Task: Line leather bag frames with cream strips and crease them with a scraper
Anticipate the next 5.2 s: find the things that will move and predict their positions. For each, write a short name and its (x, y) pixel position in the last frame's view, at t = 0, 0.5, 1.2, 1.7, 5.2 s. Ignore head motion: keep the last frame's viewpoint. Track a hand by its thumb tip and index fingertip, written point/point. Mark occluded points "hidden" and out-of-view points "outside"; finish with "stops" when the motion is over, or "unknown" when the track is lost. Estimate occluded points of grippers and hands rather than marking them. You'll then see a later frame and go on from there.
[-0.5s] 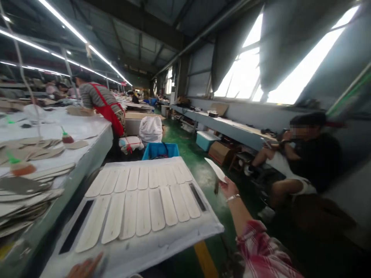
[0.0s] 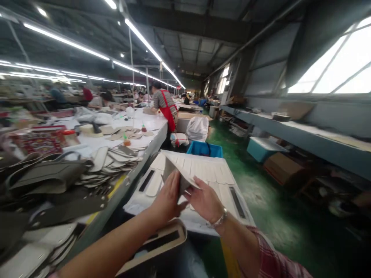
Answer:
cream lining strip: (180, 176) (150, 196) (142, 226) (139, 252) (146, 248)
olive leather bag frame: (154, 249) (154, 249) (154, 249) (149, 262) outside
left hand: (181, 200)/(178, 171) (133, 229)/(144, 206) (102, 250)/(110, 230) (114, 258)/(113, 232) unknown
right hand: (199, 175)/(189, 174) (166, 222)/(161, 188) (166, 244)/(155, 219) (162, 257)/(148, 240) (181, 227)/(186, 237)

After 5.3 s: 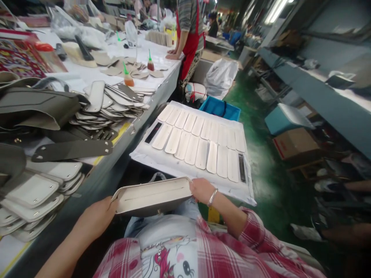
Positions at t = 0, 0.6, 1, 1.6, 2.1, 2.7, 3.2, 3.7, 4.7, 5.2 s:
cream lining strip: (154, 195) (160, 194) (161, 192) (160, 193) (160, 193) (159, 191) (154, 197) (154, 197) (153, 195) (157, 193)
olive leather bag frame: (155, 205) (160, 203) (161, 202) (160, 203) (161, 202) (159, 198) (154, 200) (154, 200) (153, 197) (157, 199)
left hand: (118, 200)/(115, 210) (117, 199)/(113, 214) (118, 198)/(113, 212) (121, 199)/(112, 212) (122, 197)/(114, 209) (123, 193)/(114, 206) (171, 208)/(172, 198) (181, 211)/(181, 199) (182, 210)/(182, 197) (113, 193)/(112, 194)
right hand: (190, 186)/(193, 193) (194, 190)/(195, 193) (194, 192)/(194, 194) (192, 189)/(195, 194) (198, 195)/(195, 193) (191, 185)/(193, 193) (190, 188)/(196, 201) (191, 189)/(197, 195) (183, 186)/(194, 193) (185, 189)/(194, 194)

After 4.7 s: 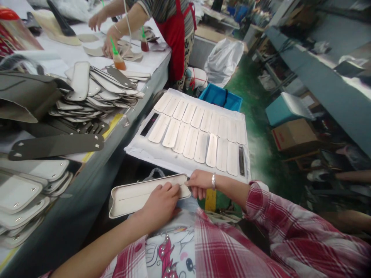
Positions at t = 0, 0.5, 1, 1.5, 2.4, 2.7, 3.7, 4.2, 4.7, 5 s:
cream lining strip: (150, 195) (151, 197) (149, 194) (161, 203) (156, 200) (148, 199) (145, 205) (151, 208) (151, 204) (150, 200)
olive leather bag frame: (150, 197) (152, 204) (149, 198) (161, 205) (156, 201) (149, 201) (146, 199) (151, 203) (152, 198) (150, 194)
left hand: (181, 210)/(180, 196) (105, 195)/(104, 195) (113, 197)/(112, 194) (172, 184)/(182, 183) (142, 193)/(155, 183) (131, 197)/(146, 185) (162, 211)/(163, 203) (171, 207)/(169, 207) (170, 202)/(170, 203) (170, 199)/(168, 199)
right hand: (182, 185)/(193, 192) (184, 188)/(194, 192) (183, 187)/(193, 190) (185, 182)/(180, 180) (169, 183)/(164, 182) (150, 188)/(144, 188) (181, 198)/(177, 186) (188, 202)/(186, 203) (183, 197)/(186, 210) (176, 194)/(173, 208)

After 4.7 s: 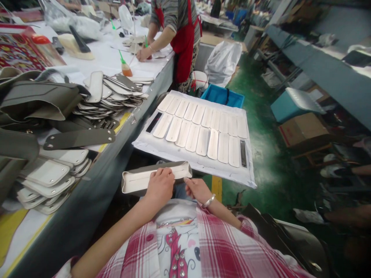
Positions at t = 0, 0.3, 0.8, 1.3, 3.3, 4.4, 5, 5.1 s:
cream lining strip: (157, 178) (155, 175) (153, 171) (149, 170) (158, 178) stops
olive leather bag frame: (157, 174) (155, 171) (153, 167) (150, 167) (158, 182) (157, 178) (155, 174) (155, 175)
yellow plastic scraper: (10, 232) (10, 232) (10, 232) (10, 232) (47, 244) (201, 168) (196, 157) (195, 158)
left hand: (173, 180)/(172, 181) (173, 178)/(171, 179) (160, 177)/(157, 180) (156, 176)/(155, 177) (66, 246)/(71, 243) (185, 154)/(189, 160) (180, 149)/(185, 162) (180, 151)/(184, 165)
right hand: (185, 177)/(188, 189) (178, 176)/(176, 187) (171, 174)/(168, 184) (161, 175)/(158, 187) (140, 210)/(144, 218) (195, 162)/(204, 168) (182, 150)/(188, 158) (181, 150)/(187, 158)

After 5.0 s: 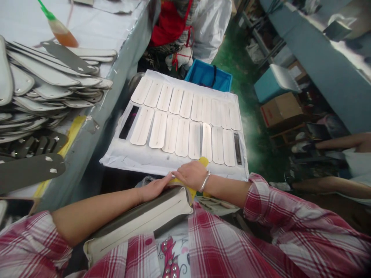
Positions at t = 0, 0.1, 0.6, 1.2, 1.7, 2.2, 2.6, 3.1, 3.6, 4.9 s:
cream lining strip: (140, 223) (140, 223) (140, 227) (140, 225) (144, 225) (143, 227) (147, 227) (155, 227) (155, 221) hidden
olive leather bag frame: (138, 218) (138, 218) (138, 220) (138, 218) (140, 218) (140, 221) (144, 222) (152, 223) (152, 217) hidden
yellow plastic scraper: (192, 177) (190, 177) (191, 180) (192, 181) (190, 178) (193, 182) (200, 182) (204, 183) (208, 185) (206, 172)
left hand: (170, 172)/(179, 184) (171, 174)/(177, 188) (172, 179)/(182, 192) (174, 186)/(179, 193) (173, 190)/(179, 194) (176, 192)/(180, 199) (182, 194)/(183, 201) (187, 196)/(187, 203) (189, 195)/(194, 193) (208, 172)/(196, 147)
right hand: (172, 174)/(181, 178) (171, 174)/(180, 178) (170, 177)/(179, 181) (169, 181)/(177, 184) (167, 184)/(177, 184) (170, 185)/(180, 187) (174, 187)/(183, 187) (178, 188)/(185, 188) (181, 188)/(185, 190) unknown

